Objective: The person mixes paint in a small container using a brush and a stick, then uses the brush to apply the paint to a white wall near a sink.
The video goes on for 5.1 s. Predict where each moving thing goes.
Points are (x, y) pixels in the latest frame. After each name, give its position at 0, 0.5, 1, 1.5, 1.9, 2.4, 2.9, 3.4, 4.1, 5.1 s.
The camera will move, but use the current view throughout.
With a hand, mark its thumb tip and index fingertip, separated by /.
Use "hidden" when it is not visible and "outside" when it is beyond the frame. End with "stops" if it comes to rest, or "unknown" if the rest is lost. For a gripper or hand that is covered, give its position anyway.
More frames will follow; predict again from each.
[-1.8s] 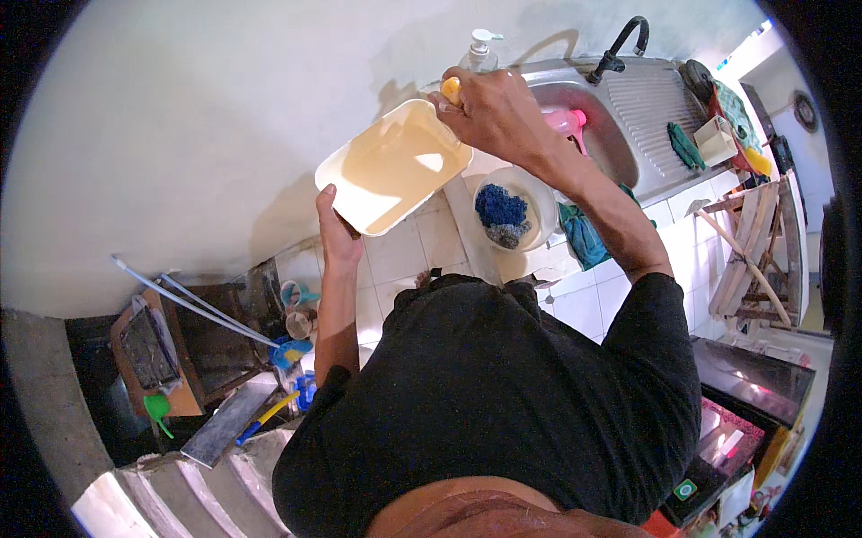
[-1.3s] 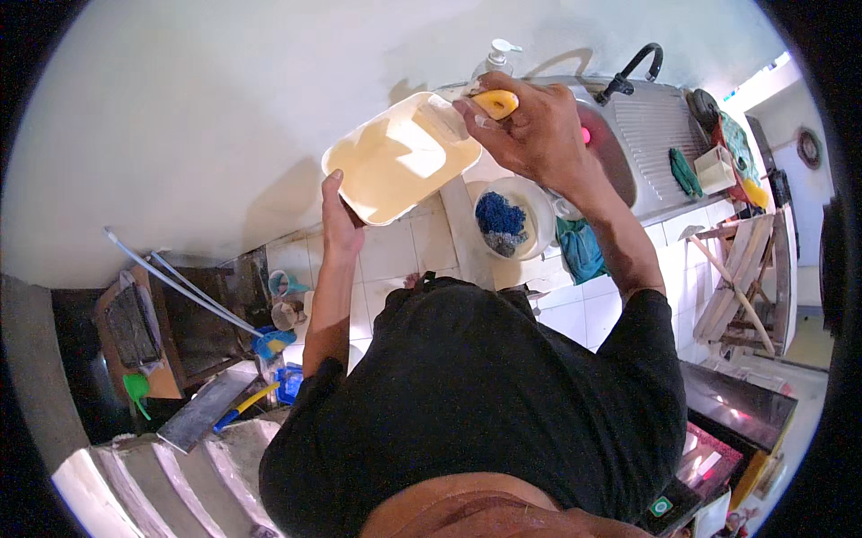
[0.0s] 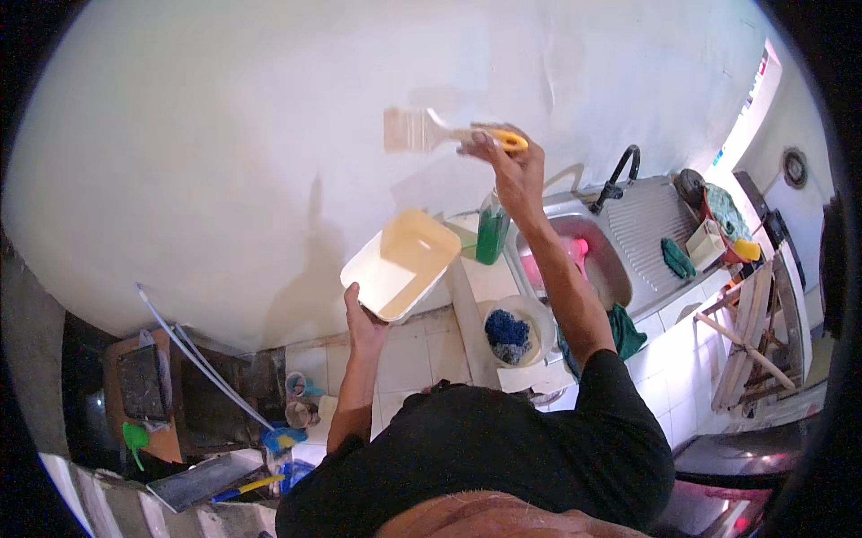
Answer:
cream rectangular paint container: (401, 265) (367, 284) (343, 299) (345, 309) (337, 309) (333, 315) (344, 309) (343, 308) (343, 318) (337, 323)
paintbrush with yellow handle: (454, 134) (514, 50) (320, 77) (522, 34) (391, 69) (429, 73) (602, 53) (575, 40) (463, 80) (527, 95)
left hand: (353, 283)/(371, 272) (323, 307)/(341, 293) (304, 327)/(319, 311) (304, 339)/(319, 322) (295, 341)/(310, 322) (296, 345)/(312, 326) (306, 340)/(322, 322) (304, 343)/(320, 322) (303, 353)/(316, 331) (299, 358)/(313, 338)
right hand: (477, 134)/(471, 133) (529, 52)/(523, 48) (340, 80)/(342, 73) (512, 30)/(517, 32) (397, 74)/(399, 68) (444, 80)/(448, 74) (594, 46)/(594, 47) (586, 39)/(580, 38) (467, 84)/(466, 83) (538, 97)/(532, 95)

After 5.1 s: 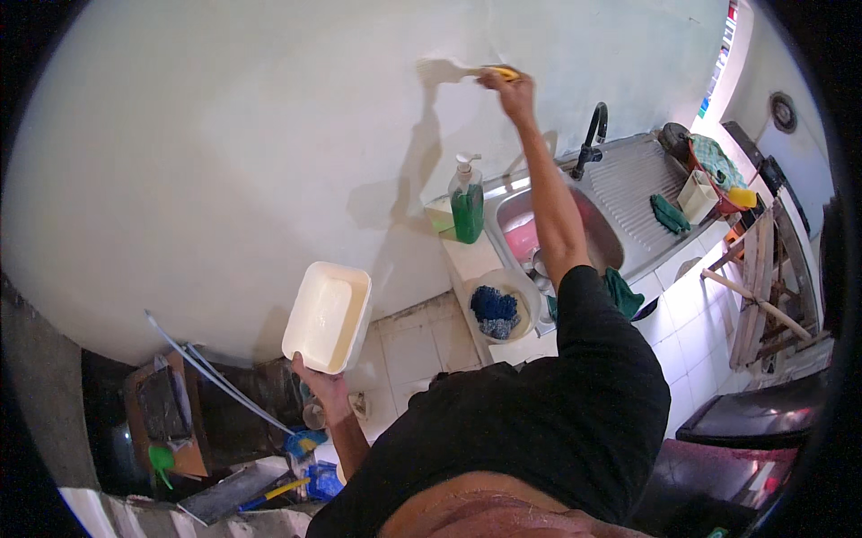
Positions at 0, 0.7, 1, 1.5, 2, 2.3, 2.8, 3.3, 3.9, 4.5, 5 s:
cream rectangular paint container: (327, 317) (329, 313) (336, 315) (329, 322) (338, 316) (350, 307) (350, 314) (323, 336) (343, 319) (369, 311) (376, 304)
paintbrush with yellow handle: (478, 71) (458, 54) (461, 58) (464, 78) (446, 91) (541, 66) (364, 134) (436, 103) (518, 78) (362, 266) (368, 299)
left hand: (295, 355)/(307, 335) (297, 347)/(309, 325) (301, 350)/(314, 329) (297, 355)/(310, 334) (301, 352)/(314, 334) (309, 346)/(319, 331) (311, 352)/(322, 339) (290, 366)/(303, 346) (300, 356)/(313, 335) (329, 330)/(342, 315) (333, 333)/(347, 318)
right hand: (489, 71)/(483, 70) (466, 55)/(463, 54) (457, 69)/(456, 63) (471, 78)/(469, 77) (457, 94)/(460, 91) (547, 67)/(546, 68) (368, 135)/(372, 130) (529, 77)/(528, 80) (495, 77)/(494, 77) (405, 292)/(384, 281) (407, 344)/(385, 314)

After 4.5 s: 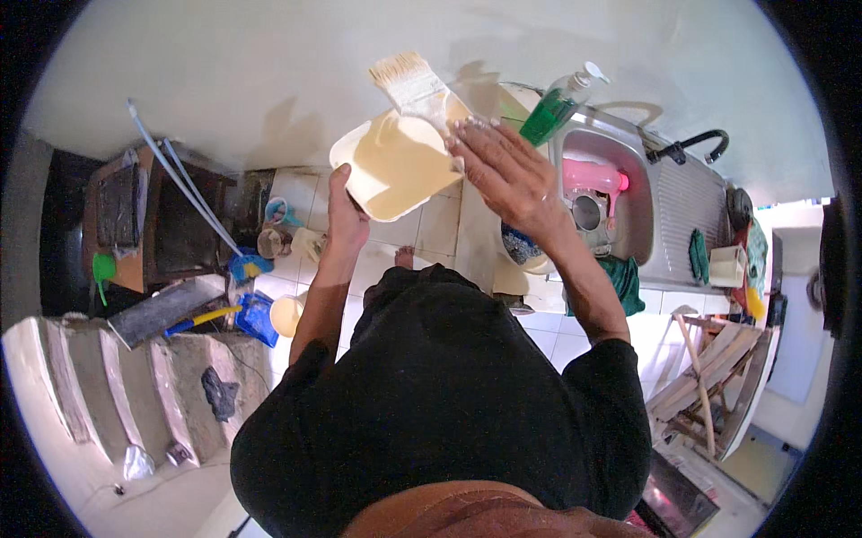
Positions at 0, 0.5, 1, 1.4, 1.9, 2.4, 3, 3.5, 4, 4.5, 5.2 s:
cream rectangular paint container: (397, 161) (406, 157) (373, 146) (362, 139) (358, 152) (409, 173) (417, 192) (414, 187) (407, 197) (420, 191) (380, 187)
paintbrush with yellow handle: (438, 110) (412, 150) (365, 146) (355, 139) (356, 151) (408, 170) (417, 188) (411, 184) (405, 196) (420, 187) (363, 183)
pump bottle of green soap: (558, 108) (558, 108) (558, 108) (555, 108) (673, 222) (704, 247) (690, 237) (689, 236) (690, 233) (700, 240) (700, 240)
left hand: (340, 166)/(361, 153) (342, 170)/(364, 158) (321, 171)/(329, 153) (330, 174)/(322, 152) (309, 176)/(324, 158) (341, 202)/(358, 185) (354, 227)/(374, 208) (352, 220)/(373, 201) (352, 230)/(373, 206) (356, 214)/(377, 197) (333, 188)/(344, 197)
right hand: (474, 168)/(459, 142) (433, 224)/(425, 178) (541, 97)/(607, 106) (535, 96)/(589, 97) (671, 216)/(707, 223) (707, 230)/(734, 250) (698, 219)/(722, 240) (699, 214)/(721, 246) (699, 219)/(721, 254) (561, 248)/(565, 208) (396, 218)/(368, 200)

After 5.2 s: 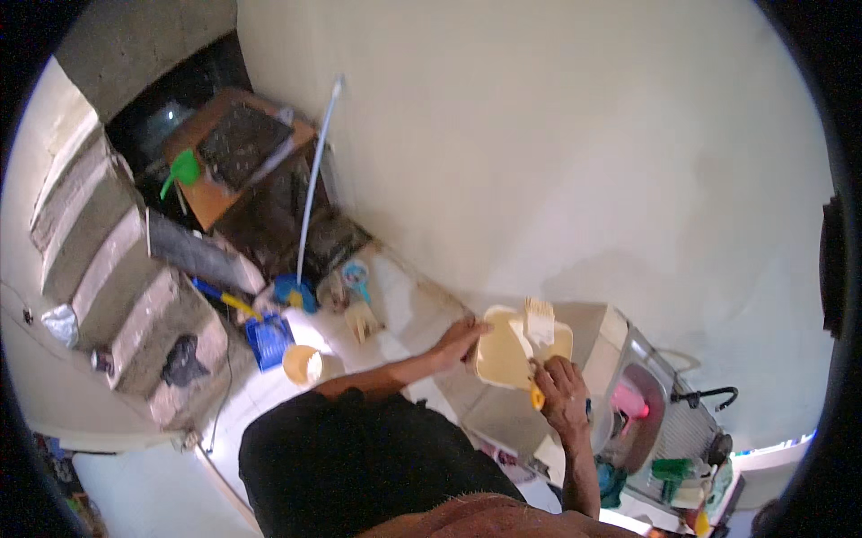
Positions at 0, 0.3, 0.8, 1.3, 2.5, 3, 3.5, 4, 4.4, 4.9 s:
cream rectangular paint container: (521, 350) (509, 344) (533, 315) (556, 308) (565, 297) (583, 300) (583, 299) stops
paintbrush with yellow handle: (539, 350) (593, 346) (628, 324) (605, 302) (607, 292) (642, 316) (641, 307) (631, 295) (644, 313) (624, 296)
left hand: (490, 327)/(486, 337) (475, 314)/(478, 326) (496, 288)/(506, 293) (525, 282)/(531, 288) (542, 270)/(548, 279) (563, 269)/(567, 273) (561, 274)/(564, 278) stops
right hand: (542, 385)/(538, 364) (592, 370)/(598, 362) (631, 325)/(630, 322) (604, 307)/(608, 308) (619, 292)/(610, 298) (640, 317)/(646, 319) (640, 305)/(643, 310) (642, 297)/(633, 305) (641, 315)/(647, 317) (625, 297)/(627, 301)

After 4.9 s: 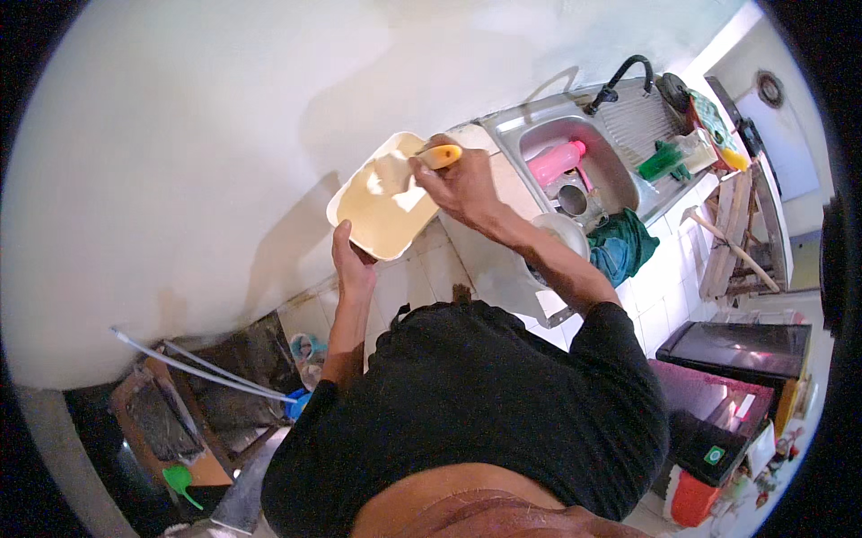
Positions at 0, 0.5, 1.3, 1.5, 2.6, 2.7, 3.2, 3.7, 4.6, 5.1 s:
cream rectangular paint container: (389, 196) (355, 207) (282, 227) (283, 224) (285, 238) (284, 238) (294, 232) (295, 232) (349, 220) (386, 230)
paintbrush with yellow handle: (415, 163) (454, 75) (416, 80) (553, 49) (414, 70) (416, 70) (502, 62) (577, 60) (532, 54) (386, 204)
left hand: (346, 221)/(359, 206) (309, 240)/(323, 222) (251, 273)/(259, 246) (251, 277)/(253, 251) (254, 286)/(264, 260) (253, 286)/(265, 260) (262, 280)/(270, 258) (264, 279)/(273, 258) (301, 261)/(310, 246) (343, 256)/(353, 249)
right hand: (416, 164)/(424, 158) (473, 80)/(464, 73) (429, 99)/(433, 89) (545, 50)/(542, 46) (431, 85)/(435, 74) (434, 83)/(436, 74) (501, 73)/(506, 69) (573, 61)/(571, 56) (557, 51)/(551, 47) (384, 206)/(393, 194)

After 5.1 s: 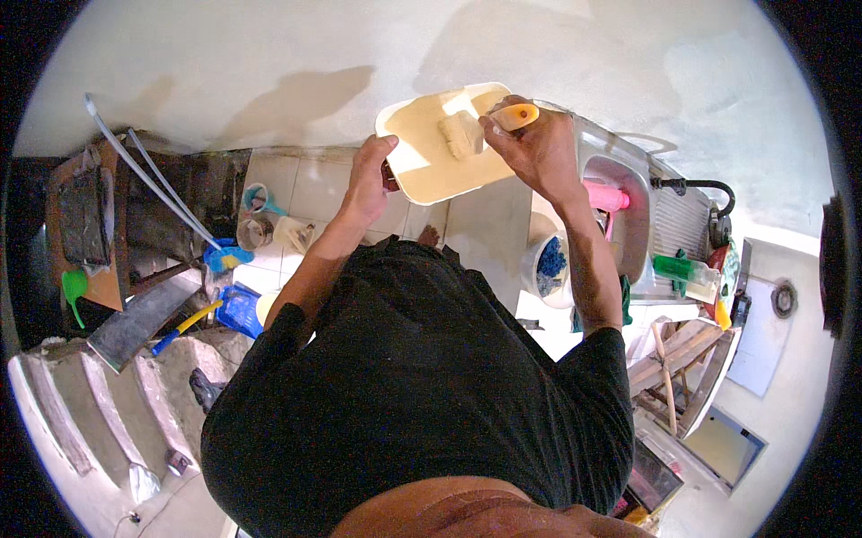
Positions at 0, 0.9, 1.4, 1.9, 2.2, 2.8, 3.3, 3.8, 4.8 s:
cream rectangular paint container: (448, 143) (451, 133) (432, 111) (394, 75) (382, 73) (376, 87) (377, 89) (374, 109) (419, 124)
paintbrush with yellow handle: (488, 124) (503, 108) (630, 131) (679, 155) (580, 91) (675, 145) (677, 142) (555, 66) (577, 141)
left hand: (390, 137)/(399, 138) (401, 131)/(414, 129) (366, 107)/(384, 98) (335, 84)/(355, 71) (322, 93)/(341, 74) (313, 108)/(333, 90) (314, 106)/(334, 89) (310, 120)/(331, 107) (347, 121)/(365, 114)
right hand: (488, 124)/(499, 120) (515, 107)/(513, 113) (638, 142)/(635, 133) (675, 156)/(675, 151) (583, 105)/(588, 101) (667, 147)/(667, 145) (675, 143)/(675, 139) (562, 86)/(565, 82) (585, 138)/(579, 140)

